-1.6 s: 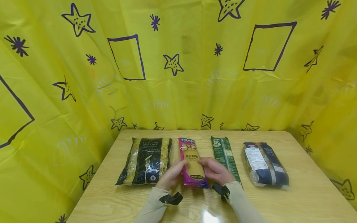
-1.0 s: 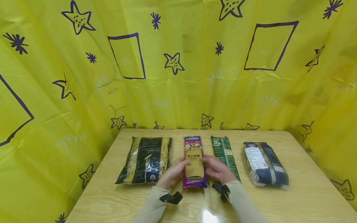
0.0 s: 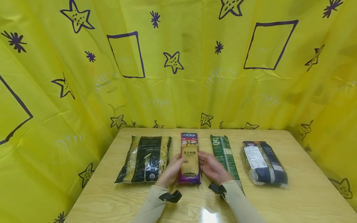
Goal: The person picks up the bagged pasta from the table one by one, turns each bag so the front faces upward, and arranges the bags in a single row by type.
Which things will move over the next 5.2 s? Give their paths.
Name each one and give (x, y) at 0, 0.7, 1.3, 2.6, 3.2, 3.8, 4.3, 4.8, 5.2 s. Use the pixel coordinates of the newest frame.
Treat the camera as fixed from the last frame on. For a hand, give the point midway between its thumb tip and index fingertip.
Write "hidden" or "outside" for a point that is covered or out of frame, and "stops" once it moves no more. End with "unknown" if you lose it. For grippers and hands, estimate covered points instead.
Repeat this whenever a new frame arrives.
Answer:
left hand: (190, 158) (189, 158) (188, 157) (186, 146) (203, 144) (211, 147) (211, 149) (214, 153) (215, 155)
right hand: (198, 154) (197, 152) (198, 152) (224, 134) (231, 134) (233, 135) (232, 138) (232, 143) (231, 144)

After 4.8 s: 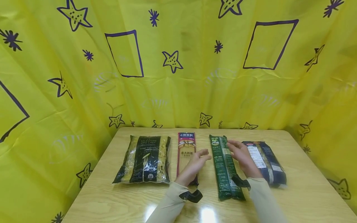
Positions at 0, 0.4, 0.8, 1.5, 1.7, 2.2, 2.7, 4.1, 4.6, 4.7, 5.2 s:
left hand: (213, 153) (214, 155) (216, 158) (221, 163) (221, 164) (220, 164) (220, 163) (220, 164) (221, 164) stops
right hand: (231, 143) (230, 144) (230, 146) (231, 146) (231, 146) (230, 148) (227, 149) (229, 149) (230, 148) (231, 148) (232, 146)

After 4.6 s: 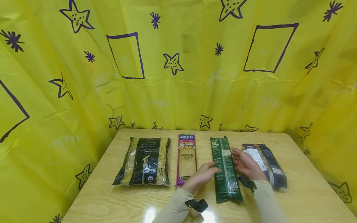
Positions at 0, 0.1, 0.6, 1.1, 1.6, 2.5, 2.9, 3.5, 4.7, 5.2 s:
green spaghetti packet with red label: (225, 167) (225, 167) (227, 166) (226, 165) (223, 164) (214, 164) stops
right hand: (230, 151) (231, 150) (233, 148) (231, 146) (228, 146) (221, 148) (221, 148) (222, 148) (223, 150) (224, 150)

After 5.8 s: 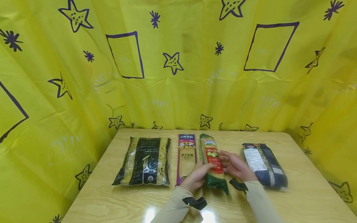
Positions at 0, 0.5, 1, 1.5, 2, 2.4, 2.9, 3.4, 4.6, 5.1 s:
right hand: (222, 152) (217, 154) (221, 152) (220, 152) (222, 150) (222, 149) (223, 148) (222, 148) (227, 147) (231, 142)

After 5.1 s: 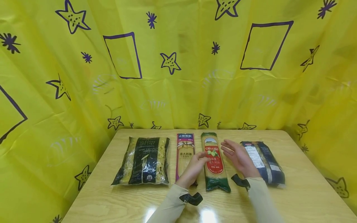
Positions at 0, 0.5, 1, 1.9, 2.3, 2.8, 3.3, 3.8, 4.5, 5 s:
left hand: (213, 156) (215, 154) (227, 152) (239, 158) (241, 161) (245, 165) (248, 166) (249, 165) (247, 165) (250, 168)
right hand: (229, 140) (248, 131) (267, 132) (279, 141) (277, 147) unknown

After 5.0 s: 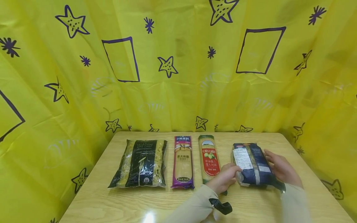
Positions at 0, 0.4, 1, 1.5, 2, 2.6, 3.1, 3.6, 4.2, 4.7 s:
dark blue pasta bag with white label: (253, 165) (253, 164) (255, 164) (257, 164) (260, 163) (257, 160) (251, 159) (246, 159) (243, 159) (240, 159)
left hand: (246, 170) (246, 171) (247, 170) (249, 169) (252, 167) (249, 167) (249, 169) (244, 168) (239, 155) (239, 154)

